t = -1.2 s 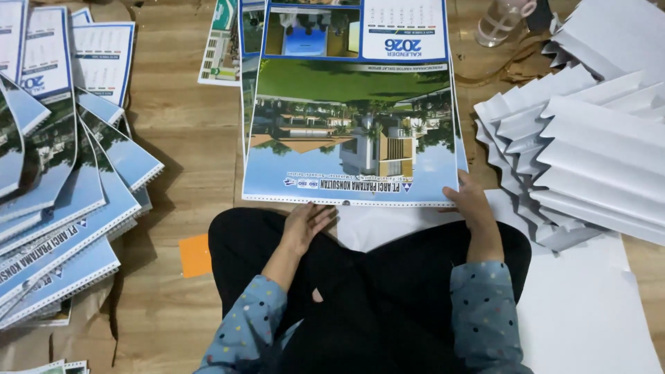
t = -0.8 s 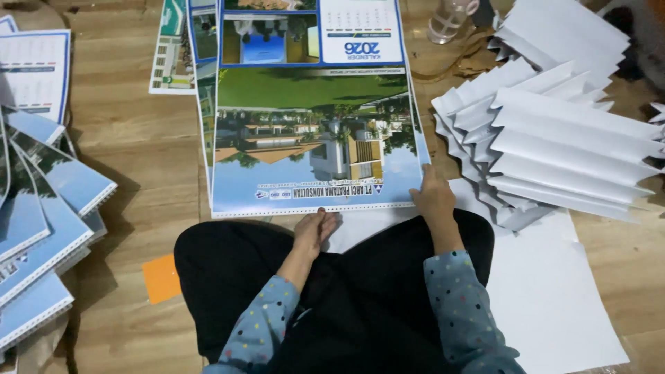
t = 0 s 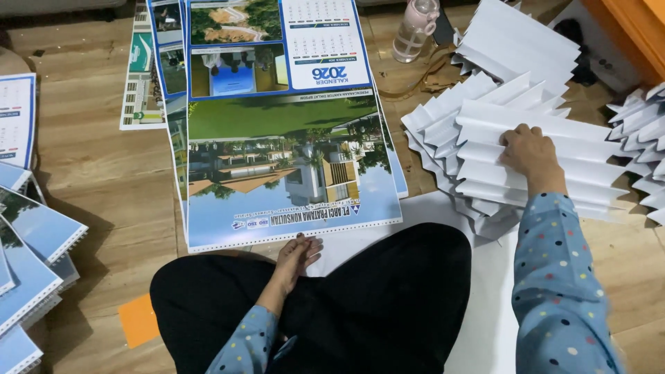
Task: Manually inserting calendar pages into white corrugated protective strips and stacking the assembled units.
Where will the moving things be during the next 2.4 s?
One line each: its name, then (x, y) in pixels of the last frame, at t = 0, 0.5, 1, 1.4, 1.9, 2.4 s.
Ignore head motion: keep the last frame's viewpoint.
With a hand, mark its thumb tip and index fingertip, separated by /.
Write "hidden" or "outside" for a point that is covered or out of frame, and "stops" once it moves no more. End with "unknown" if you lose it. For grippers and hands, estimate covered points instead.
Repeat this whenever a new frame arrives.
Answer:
white wire binding coil: hidden hidden (589, 98) (386, 208) (344, 241) (340, 242)
left hand: (308, 241)/(312, 238) (306, 241)/(309, 237) (318, 246)/(328, 241) (333, 230)/(344, 217) (324, 247)/(321, 234) (324, 247)/(316, 239)
right hand: (506, 154)/(505, 145) (498, 161)/(499, 146) (567, 105)/(566, 100) (405, 201)/(407, 195) (379, 225)/(375, 219) (369, 237)/(371, 234)

